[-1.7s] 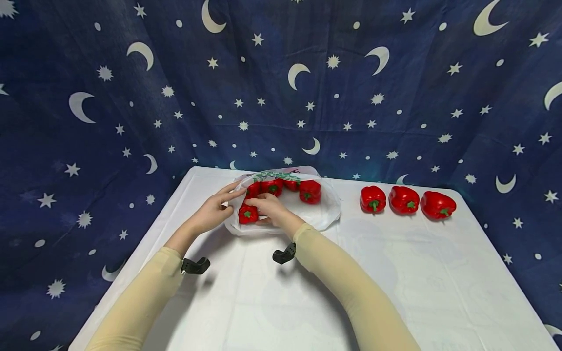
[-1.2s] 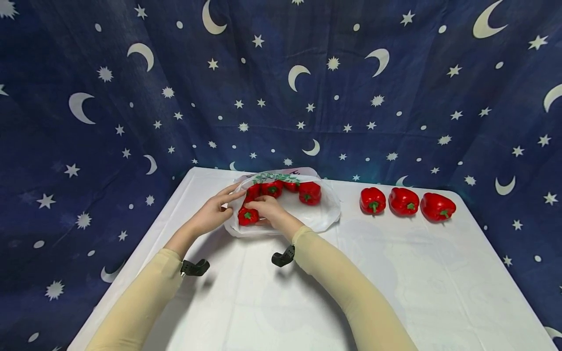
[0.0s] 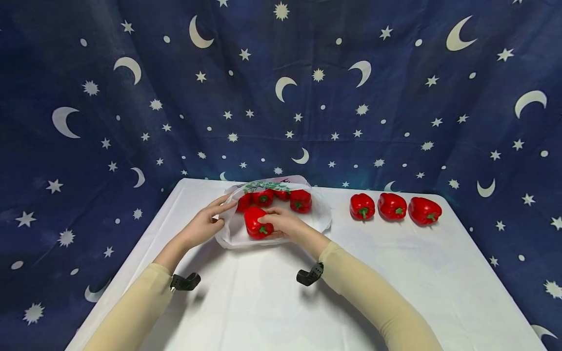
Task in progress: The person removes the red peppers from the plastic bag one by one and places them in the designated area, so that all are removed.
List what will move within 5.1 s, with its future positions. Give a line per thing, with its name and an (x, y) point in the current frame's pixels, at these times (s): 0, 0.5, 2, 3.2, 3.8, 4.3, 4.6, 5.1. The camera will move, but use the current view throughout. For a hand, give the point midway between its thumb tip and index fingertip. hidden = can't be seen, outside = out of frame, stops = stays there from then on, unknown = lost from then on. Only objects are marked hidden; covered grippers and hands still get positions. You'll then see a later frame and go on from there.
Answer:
red bell pepper: (257, 223) (278, 228) (402, 201) (456, 212) (439, 211) stops
red bell pepper: (425, 211) (425, 211) (425, 211) (425, 211) (416, 208) stops
right hand: (261, 218) (286, 222) (416, 198) (473, 207) (457, 208) (456, 208) (464, 208) (456, 192)

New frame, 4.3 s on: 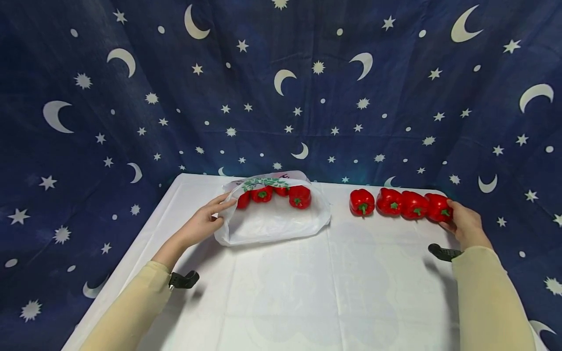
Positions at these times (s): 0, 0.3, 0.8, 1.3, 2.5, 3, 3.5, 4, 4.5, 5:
red bell pepper: (299, 197) (299, 197) (299, 197) (299, 197) (299, 197) (299, 197) (299, 193) (299, 195) (298, 196) (292, 207)
left hand: (230, 210) (230, 209) (230, 208) (229, 207) (231, 202) (233, 198) (237, 190) (245, 185) (247, 180) (244, 172)
right hand: (457, 204) (464, 204) (457, 188) (414, 178) (315, 206) (305, 200) (307, 196) (307, 190) (305, 193) (297, 203)

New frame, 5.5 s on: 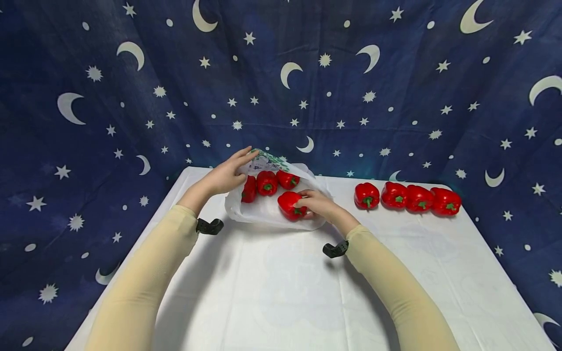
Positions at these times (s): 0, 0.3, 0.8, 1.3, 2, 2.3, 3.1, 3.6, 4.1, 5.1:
red bell pepper: (292, 206) (292, 205) (291, 205) (290, 205) (291, 206) (294, 207) (301, 211) (308, 211) (333, 215) (373, 224)
left hand: (253, 163) (256, 166) (260, 163) (260, 163) (256, 169) (255, 170) (250, 174) stops
right hand: (297, 201) (296, 200) (296, 201) (296, 200) (298, 199) (302, 200) (311, 205) (318, 205) (346, 209) (383, 219)

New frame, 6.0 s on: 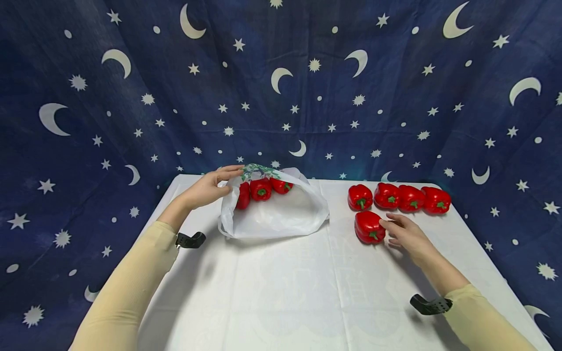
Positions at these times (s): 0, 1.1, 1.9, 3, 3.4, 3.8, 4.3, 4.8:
red bell pepper: (281, 185) (281, 185) (282, 184) (281, 182) (281, 181) (284, 191) (282, 205) (283, 206)
right hand: (388, 218) (288, 209) (286, 184) (285, 178) (283, 181) (285, 189) (283, 203) (284, 197)

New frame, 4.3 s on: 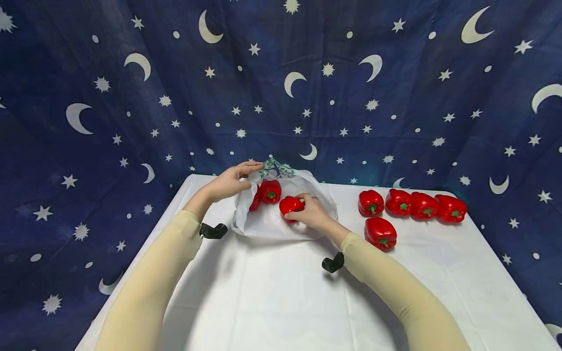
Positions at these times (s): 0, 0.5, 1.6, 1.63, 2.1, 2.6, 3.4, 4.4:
red bell pepper: (292, 208) (292, 209) (295, 210) (295, 211) (314, 214) (376, 212) (414, 230) (411, 234)
right hand: (293, 205) (294, 199) (294, 204) (294, 204) (316, 207) (380, 206) (419, 221) (424, 225)

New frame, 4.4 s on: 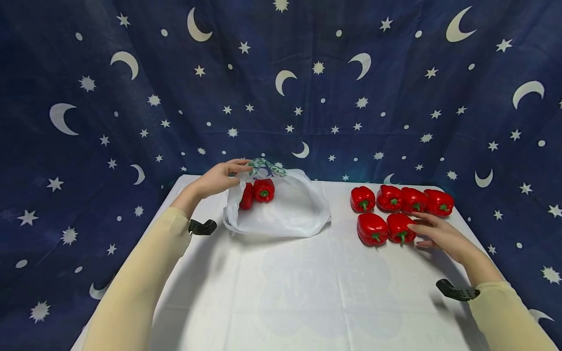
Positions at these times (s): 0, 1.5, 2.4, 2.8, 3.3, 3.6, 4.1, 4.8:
red bell pepper: (263, 190) (263, 190) (264, 190) (264, 189) (265, 192) (267, 196) (274, 209) (276, 211)
right hand: (414, 220) (278, 193) (269, 187) (267, 187) (267, 188) (269, 193) (275, 205) (276, 206)

